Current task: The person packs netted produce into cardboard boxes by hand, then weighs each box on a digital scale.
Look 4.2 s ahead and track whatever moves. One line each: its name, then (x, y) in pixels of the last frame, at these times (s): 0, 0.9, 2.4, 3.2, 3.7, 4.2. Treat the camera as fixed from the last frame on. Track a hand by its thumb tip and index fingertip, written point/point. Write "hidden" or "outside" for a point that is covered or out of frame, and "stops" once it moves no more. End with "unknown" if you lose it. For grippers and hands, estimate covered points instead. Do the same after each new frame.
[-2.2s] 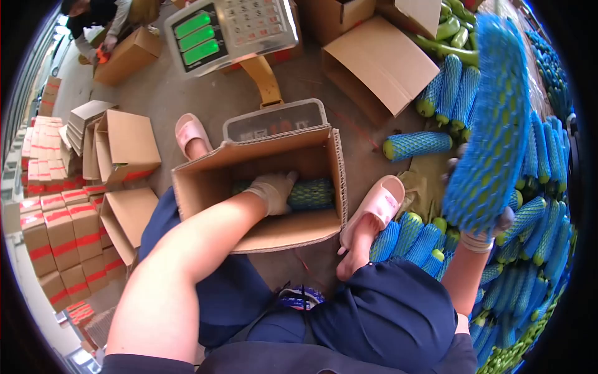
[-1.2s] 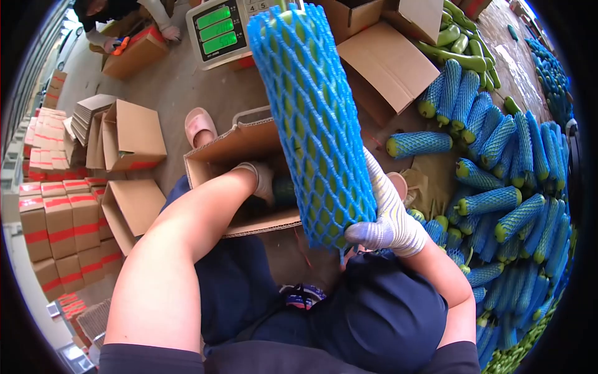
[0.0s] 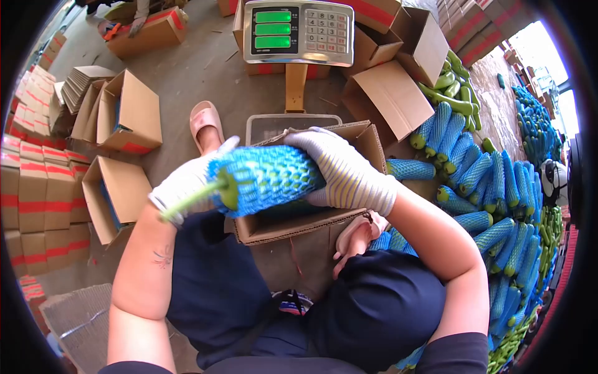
open cardboard box: (308, 192) (314, 180) (308, 188) stops
green gourd in blue net: (269, 178) (327, 165) (298, 175) stops
green gourd in blue net: hidden hidden (462, 180) (294, 214) (286, 206) (286, 206)
left hand: (227, 174)/(244, 155) (241, 158)/(251, 139) (348, 153)/(342, 112) (257, 152)/(261, 121) (280, 153)/(275, 117) (246, 100)/(243, 82)
right hand: (307, 194)/(286, 141) (264, 203)/(260, 194) (479, 201)/(451, 179) (325, 218)/(316, 192) (430, 200)/(439, 190) (490, 194)/(505, 198)

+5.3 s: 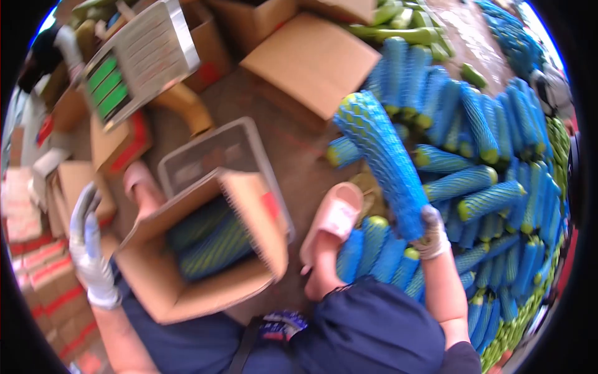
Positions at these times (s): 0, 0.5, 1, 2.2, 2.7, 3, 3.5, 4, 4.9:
open cardboard box: (201, 245) (201, 245) (201, 245) (201, 245) (201, 245) (201, 245) (201, 245) (201, 245) (174, 276)
green gourd in blue net: (383, 164) (171, 304) (315, 277) (387, 171) stops
green gourd in blue net: (492, 199) (492, 199) (492, 199) (492, 199) (489, 197) (475, 221) (432, 219) (137, 229) (138, 297)
left hand: (89, 215)/(88, 190) (101, 255)/(89, 224) (130, 286)/(128, 251) (235, 260)/(225, 206) (228, 264)/(224, 223) (234, 269)/(230, 228) (239, 274)/(232, 224) (244, 281)/(241, 243) (87, 304)/(92, 280)
right hand: (427, 208)/(394, 200) outside/(265, 277) outside/(402, 267) (466, 198)/(478, 200) (473, 191)/(477, 202) (476, 240)/(465, 224) (447, 252)/(415, 223) outside/(132, 271) (173, 271)/(159, 229)

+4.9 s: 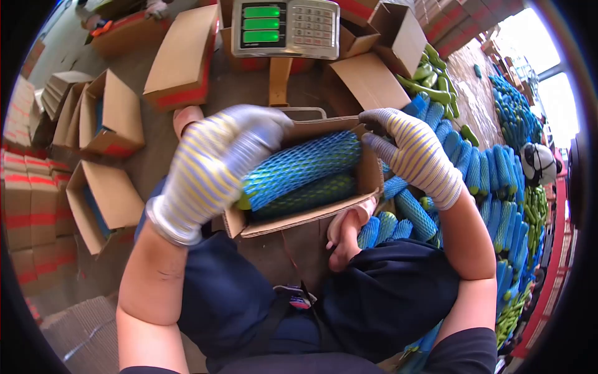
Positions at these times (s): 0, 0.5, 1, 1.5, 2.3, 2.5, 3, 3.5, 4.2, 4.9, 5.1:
open cardboard box: (301, 178) (301, 173) (301, 173) (307, 180) (310, 176) (313, 180) (322, 185) (317, 183) (312, 170) (316, 174) (318, 176)
green gourd in blue net: (299, 168) (320, 152) (487, 159) (412, 274) (404, 271) stops
green gourd in blue net: hidden hidden hidden (468, 237) (454, 228) (458, 229) (454, 242) (407, 243) stops
left hand: (275, 137)/(285, 123) (305, 132)/(311, 114) (303, 119)/(310, 86) (320, 216)/(341, 180) (324, 213)/(332, 183) (328, 214)/(334, 184) (334, 217)/(345, 193) (328, 217)/(338, 196) (327, 212)/(315, 201) (330, 214)/(324, 202) (327, 215)/(328, 201)
right hand: (366, 143)/(365, 117) (274, 194)/(258, 161) (499, 141)/(494, 122) (421, 253)/(422, 251) (445, 236)/(452, 244) (455, 232)/(451, 233) (452, 270)/(446, 259) (419, 259)/(421, 252) (454, 240)/(447, 250) (468, 234)/(460, 234) (463, 259)/(452, 250)

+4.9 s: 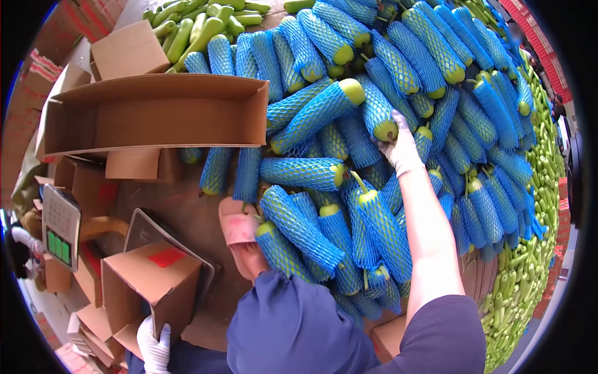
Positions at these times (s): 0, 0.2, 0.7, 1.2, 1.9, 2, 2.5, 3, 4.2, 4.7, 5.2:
open cardboard box: (149, 295) (150, 297) (137, 305) (135, 319) (141, 325) (141, 325) (141, 325) (128, 321) (153, 317) stops
green gourd in blue net: (376, 108) (380, 146) (333, 219) hidden hidden hidden (97, 345) (108, 343) (140, 285) (122, 302) outside
left hand: (166, 326)/(161, 318) (167, 327)/(160, 316) (172, 331)/(159, 314) (138, 325)/(139, 310) (88, 361)/(63, 330) (89, 365)/(65, 328) (126, 340)/(88, 312) (111, 328)/(101, 319) (154, 304)/(120, 280) (138, 316)/(106, 301) unknown
right hand: (393, 111)/(387, 116) (410, 164)/(386, 161) (418, 198)/(348, 164) (53, 317)/(54, 282) (82, 358)/(64, 318) (100, 364)/(73, 321) (157, 308)/(152, 293) (147, 337)/(158, 322) (116, 357)/(106, 311) (442, 276)/(442, 266) outside/(427, 362)

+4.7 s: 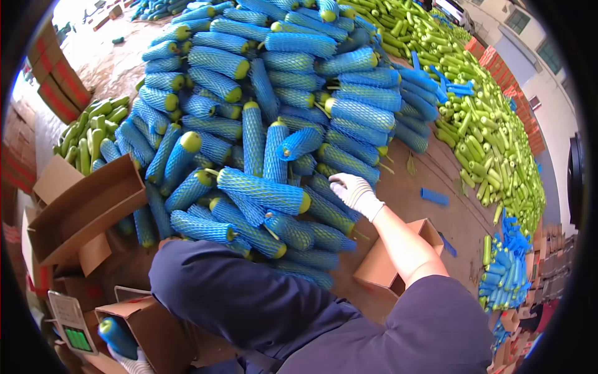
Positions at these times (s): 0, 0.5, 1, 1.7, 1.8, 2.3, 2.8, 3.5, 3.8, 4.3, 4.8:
green gourd in blue net: (119, 337) (189, 292) (337, 240) (332, 222) stops
green gourd in blue net: (349, 163) (349, 163) (349, 163) (341, 165) (342, 170) (341, 185) stops
green gourd in blue net: (360, 114) (360, 114) (360, 114) (360, 114) (360, 114) (360, 114) (353, 129) (342, 149) stops
green gourd in blue net: (367, 96) (367, 96) (367, 96) (367, 96) (367, 96) (367, 96) (367, 96) (367, 96) (366, 99) (353, 117) (360, 118)
left hand: (134, 344)/(109, 341) (158, 335)/(135, 278) (203, 325)/(176, 292) (177, 344)/(153, 308) (171, 343)/(147, 310) (138, 351)/(117, 318) (111, 366)/(97, 342) (127, 366)/(112, 347) (121, 368)/(105, 352) outside/(113, 363) outside
right hand: (331, 185)/(331, 179) (328, 281)/(240, 236) (342, 252)/(338, 225) (353, 191)/(362, 170) (349, 191)/(359, 174) (352, 177)/(360, 166) (367, 134)/(379, 126) (368, 129)/(375, 125) (381, 105)/(387, 95) (375, 118)/(378, 112) (393, 121)/(397, 107)

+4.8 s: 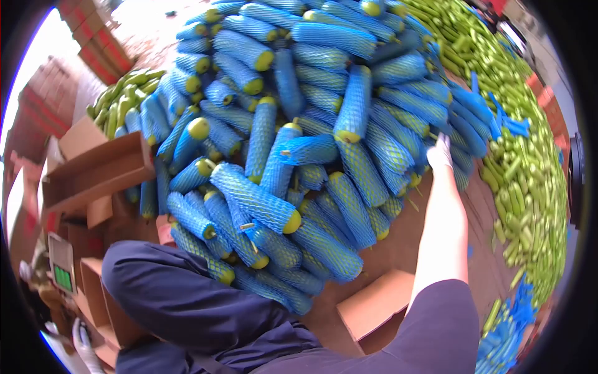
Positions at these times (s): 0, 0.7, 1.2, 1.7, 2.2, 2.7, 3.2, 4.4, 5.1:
long-stemmed gourd in blue net: hidden (396, 114) (106, 122) (60, 310) (90, 301) (86, 301) (109, 298) (107, 309) (104, 313)
left hand: (80, 327)/(77, 318) (78, 340)/(76, 334) (82, 292)/(54, 250) (72, 325)/(49, 305) (98, 304)/(82, 292) (89, 295)/(85, 289) (118, 268)/(120, 265) (121, 340)/(127, 341) (114, 335)/(124, 336)
right hand: (433, 148)/(441, 133) (420, 119)/(428, 121) outside (35, 275)/(36, 252) (74, 285)/(75, 272) (89, 281)/(86, 266) (100, 272)/(105, 263) (108, 286)/(111, 278) (95, 290)/(95, 276)

